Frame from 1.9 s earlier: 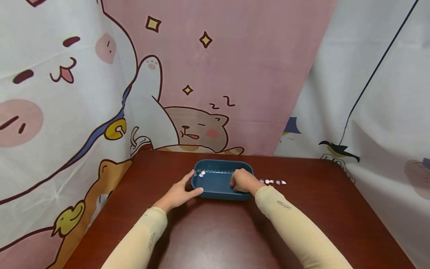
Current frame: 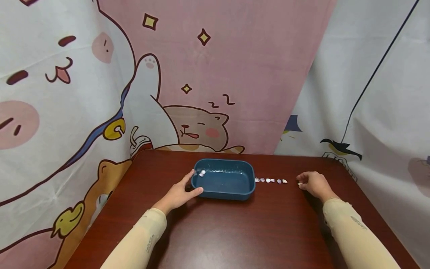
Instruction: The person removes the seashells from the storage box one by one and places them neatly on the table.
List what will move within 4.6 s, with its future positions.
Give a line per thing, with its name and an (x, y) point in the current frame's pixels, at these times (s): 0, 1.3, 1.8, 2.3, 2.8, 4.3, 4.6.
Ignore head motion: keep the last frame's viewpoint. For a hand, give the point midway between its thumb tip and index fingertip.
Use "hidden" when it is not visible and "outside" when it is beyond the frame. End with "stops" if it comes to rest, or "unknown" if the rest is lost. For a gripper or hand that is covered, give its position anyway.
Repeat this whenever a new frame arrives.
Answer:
small cream seashell: (300, 184) (292, 184) (291, 184) (290, 182) hidden (290, 181) (290, 181)
small white seashell: (202, 174) (202, 174) (202, 174) (202, 174) (202, 174) hidden (222, 171)
right hand: (305, 184) (296, 184) (295, 184) (294, 181) (242, 163) (220, 182) (228, 171)

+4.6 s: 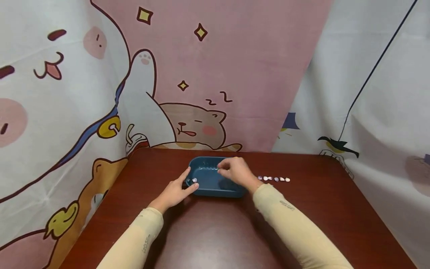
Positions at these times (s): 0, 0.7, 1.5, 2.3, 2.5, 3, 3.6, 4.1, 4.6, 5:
small white seashell: (219, 170) (297, 180) hidden (293, 180) stops
small purple-gray seashell: (195, 180) (195, 180) (195, 180) (190, 179) (192, 179) (206, 177) (212, 177) (214, 179) stops
right hand: (225, 169) (300, 179) (264, 156) (196, 180) (198, 181) (211, 179) (215, 178) stops

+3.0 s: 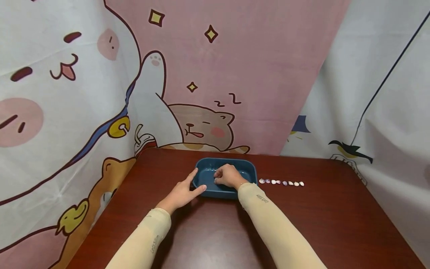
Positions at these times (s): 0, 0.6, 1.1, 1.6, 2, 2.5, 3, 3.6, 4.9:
small purple-gray seashell: (216, 179) (220, 179) (222, 181) (221, 181) (221, 181) (221, 182) (221, 181) (222, 183) (289, 169)
right hand: (218, 181) (222, 180) (224, 182) (224, 182) (224, 183) (224, 183) (223, 183) (226, 184) (294, 170)

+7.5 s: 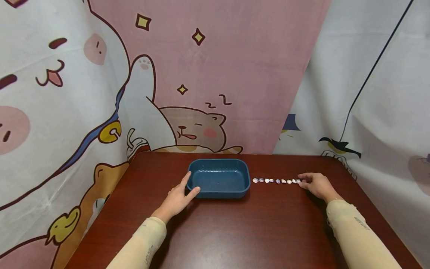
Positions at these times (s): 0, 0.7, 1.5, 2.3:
right hand: (305, 182) (288, 170) (287, 177) (288, 187)

